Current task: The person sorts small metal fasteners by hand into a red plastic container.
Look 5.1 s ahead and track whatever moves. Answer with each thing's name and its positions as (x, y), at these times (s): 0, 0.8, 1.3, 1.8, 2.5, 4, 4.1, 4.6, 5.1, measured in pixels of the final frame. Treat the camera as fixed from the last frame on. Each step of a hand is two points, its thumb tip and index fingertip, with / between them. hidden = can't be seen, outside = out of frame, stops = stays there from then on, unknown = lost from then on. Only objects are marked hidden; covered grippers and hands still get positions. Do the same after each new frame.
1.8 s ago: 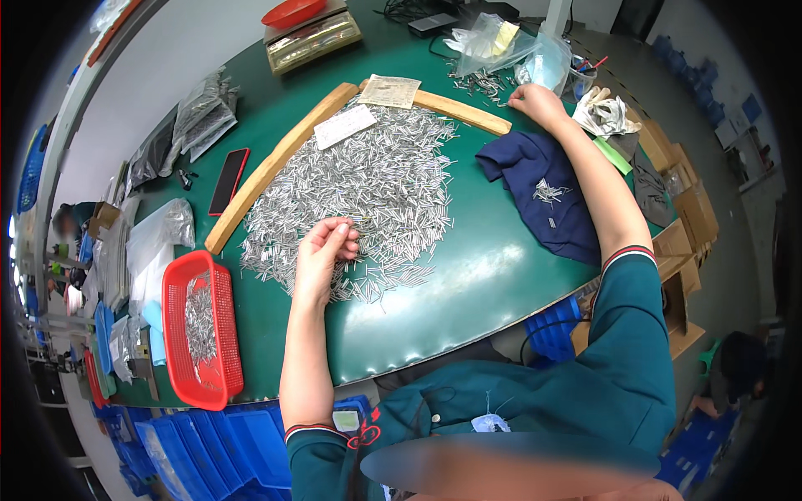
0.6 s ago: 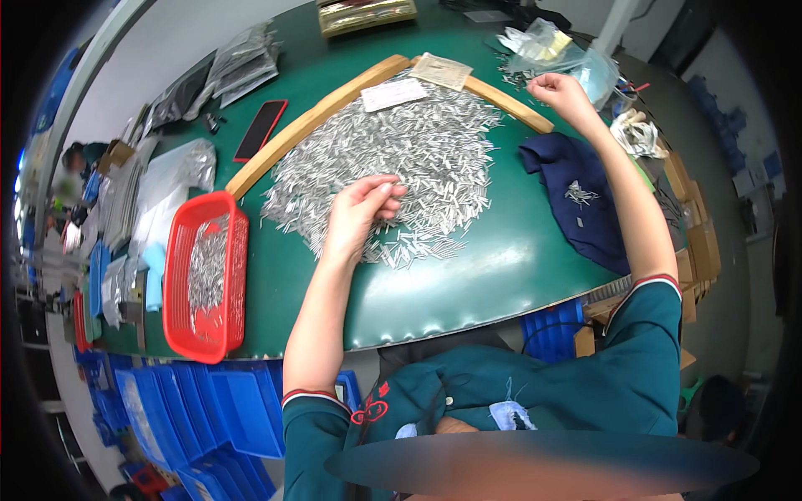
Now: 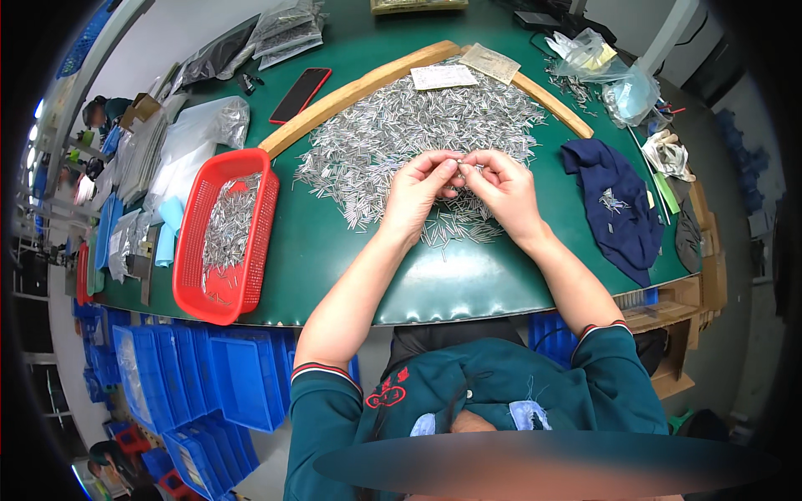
bunch of small metal pins: (459, 163) (464, 170) (468, 167) (474, 169) hidden hidden hidden hidden hidden
left hand: (452, 162)/(460, 157) (458, 172)/(461, 159) (466, 184)/(462, 167) (468, 184)/(464, 172) (426, 202)/(403, 158) (457, 172)/(465, 153) stops
right hand: (465, 173)/(466, 163) (470, 174)/(468, 167) (475, 162)/(476, 176) (475, 164)/(479, 179) (497, 144)/(497, 163) (475, 167)/(463, 166) stops

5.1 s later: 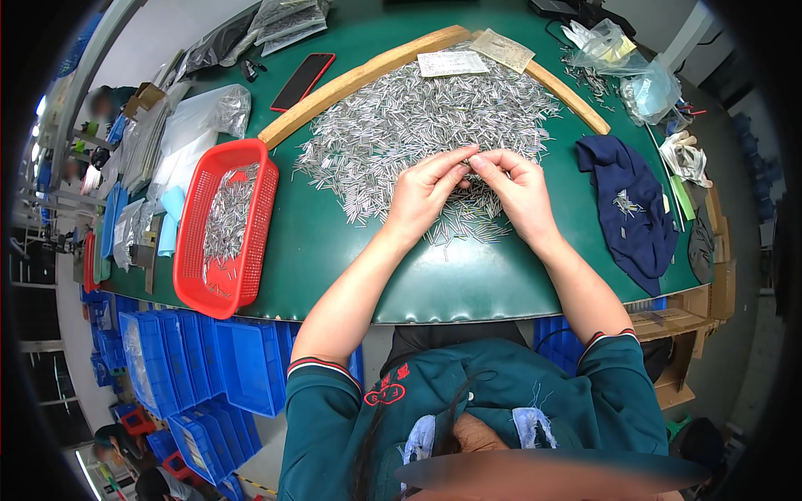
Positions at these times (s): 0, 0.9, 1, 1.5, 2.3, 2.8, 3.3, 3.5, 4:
bunch of small metal pins: (467, 162) (473, 167) (474, 166) (477, 163) (478, 165) (493, 188) (501, 178) (504, 174) (512, 164)
left hand: (465, 169)/(473, 146) (473, 183)/(474, 152) (474, 183)/(476, 151) (471, 182)/(474, 152) (473, 181)/(472, 157) (479, 189)/(478, 141) (475, 190)/(471, 134) (468, 185)/(453, 128) (475, 160)/(457, 128)
right hand: (479, 162)/(470, 162) (482, 154)/(479, 173) (483, 155)/(478, 172) (480, 160)/(475, 172) (480, 160)/(476, 174) (488, 159)/(482, 173) (474, 161)/(474, 174) (492, 146)/(487, 161) (507, 134)/(506, 150)

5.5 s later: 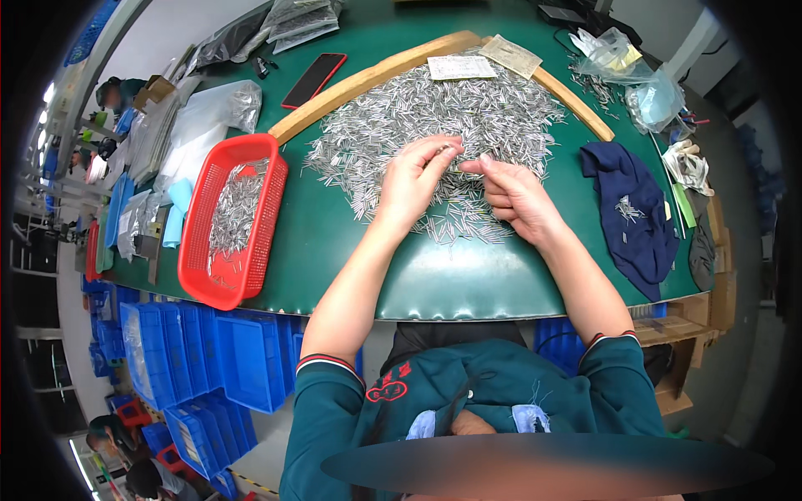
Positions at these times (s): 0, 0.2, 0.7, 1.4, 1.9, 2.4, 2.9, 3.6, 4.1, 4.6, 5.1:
bunch of small metal pins: (447, 148) (470, 168) (474, 175) (463, 164) (467, 165) (465, 173) (465, 177) (467, 181) (480, 172) (484, 169) (505, 193)
left hand: (452, 152)/(458, 145) (467, 171)/(471, 156) (474, 180)/(482, 163) (473, 169)/(483, 159) (469, 170)/(475, 161) (469, 183)/(471, 179) (475, 194)/(479, 194) (479, 199)/(488, 198) (481, 186)/(494, 194) (476, 180)/(491, 186) (473, 176)/(488, 181)
right hand: (487, 158)/(468, 171) (481, 162)/(472, 180) (482, 165)/(474, 177) (498, 149)/(480, 170) (480, 172)/(477, 152) (471, 184)/(470, 169) (469, 188)/(467, 178) (473, 179)/(471, 179) (487, 159)/(487, 184) (491, 157)/(490, 180) (498, 156)/(487, 165)

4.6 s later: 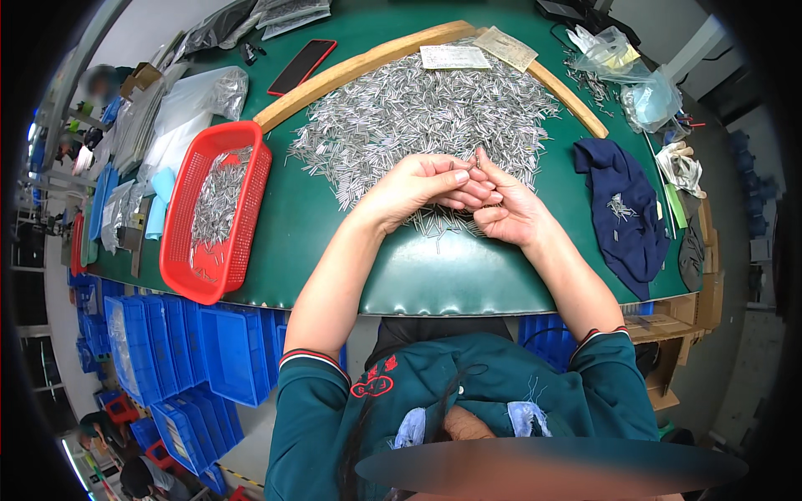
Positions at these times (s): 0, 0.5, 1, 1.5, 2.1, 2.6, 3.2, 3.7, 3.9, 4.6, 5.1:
bunch of small metal pins: (475, 160) (496, 186) hidden hidden hidden hidden hidden hidden hidden hidden hidden
bunch of small metal pins: hidden hidden hidden hidden hidden (452, 144) (467, 157) (462, 152) (455, 150) (462, 159) (476, 161)
left hand: (467, 171)/(482, 178) (464, 167)/(479, 173) (463, 172)/(470, 167) (453, 178)/(428, 131) (447, 163)/(445, 153) (454, 155)/(457, 146) (461, 166)/(465, 150) (462, 160)/(467, 147) (459, 156)/(468, 146) (462, 164)/(466, 145) (462, 179)/(476, 147)
right hand: (483, 148)/(481, 172) (491, 148)/(478, 157) (465, 171)/(466, 166) (497, 140)/(491, 151) (500, 140)/(496, 148) (486, 146)/(477, 164) (475, 154)/(469, 162) (484, 146)/(469, 158) (487, 145)/(469, 155) (468, 166)/(469, 162) (484, 150)/(478, 164)

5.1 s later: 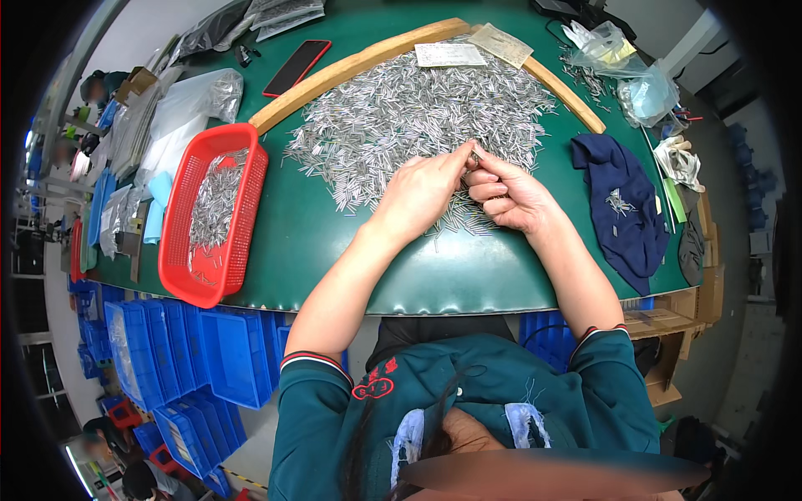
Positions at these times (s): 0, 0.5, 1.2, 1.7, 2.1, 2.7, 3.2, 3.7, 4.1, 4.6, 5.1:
bunch of small metal pins: hidden hidden hidden hidden hidden hidden (448, 147) (462, 154) (459, 149) (458, 152) (470, 155)
left hand: (459, 177)/(471, 145) (447, 173)/(466, 150) (462, 171)/(476, 141) (466, 176)/(461, 119) (466, 182)/(453, 119) (427, 167)/(425, 156) (449, 155)/(450, 145) (458, 163)/(461, 149) (457, 158)/(463, 144) (455, 161)/(461, 146) (464, 167)/(469, 144)
right hand: (480, 148)/(474, 162) (479, 150)/(473, 161) (487, 139)/(485, 169) (484, 145)/(471, 162) (484, 142)/(480, 157) (500, 132)/(494, 143) (479, 146)/(471, 157) (475, 150)/(469, 154) (475, 148)/(462, 153) (467, 157)/(462, 156) (478, 147)/(473, 159)

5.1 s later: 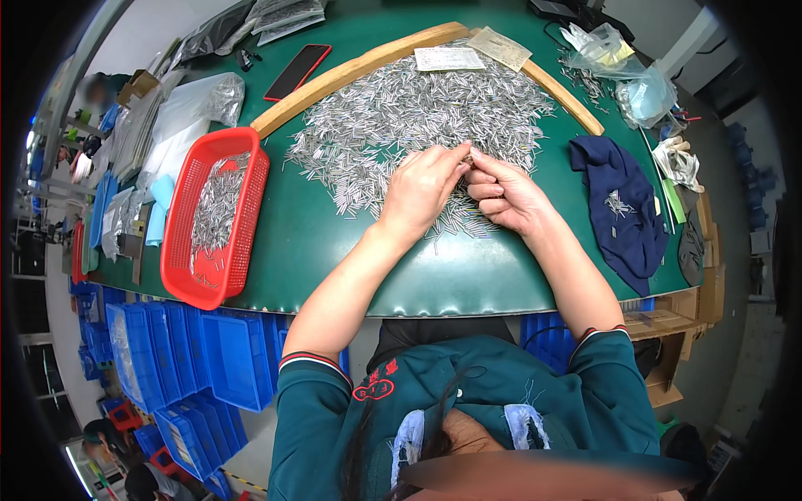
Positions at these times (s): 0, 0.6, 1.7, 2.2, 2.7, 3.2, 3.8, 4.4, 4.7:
bunch of small metal pins: (469, 158) (487, 178) hidden hidden hidden hidden hidden hidden hidden
left hand: (463, 170)/(467, 147) (464, 167)/(472, 145) (460, 185)/(435, 133) (444, 163)/(441, 155) (454, 160)/(455, 148) (448, 157)/(451, 147) (443, 146)/(451, 145) (457, 162)/(461, 143) (459, 159)/(465, 141)
right hand: (477, 150)/(473, 162) (481, 153)/(475, 163) (483, 147)/(474, 155) (497, 134)/(485, 149) (471, 153)/(464, 161) (476, 147)/(463, 156) (478, 146)/(463, 160) (474, 152)/(465, 155) (474, 154)/(466, 153)

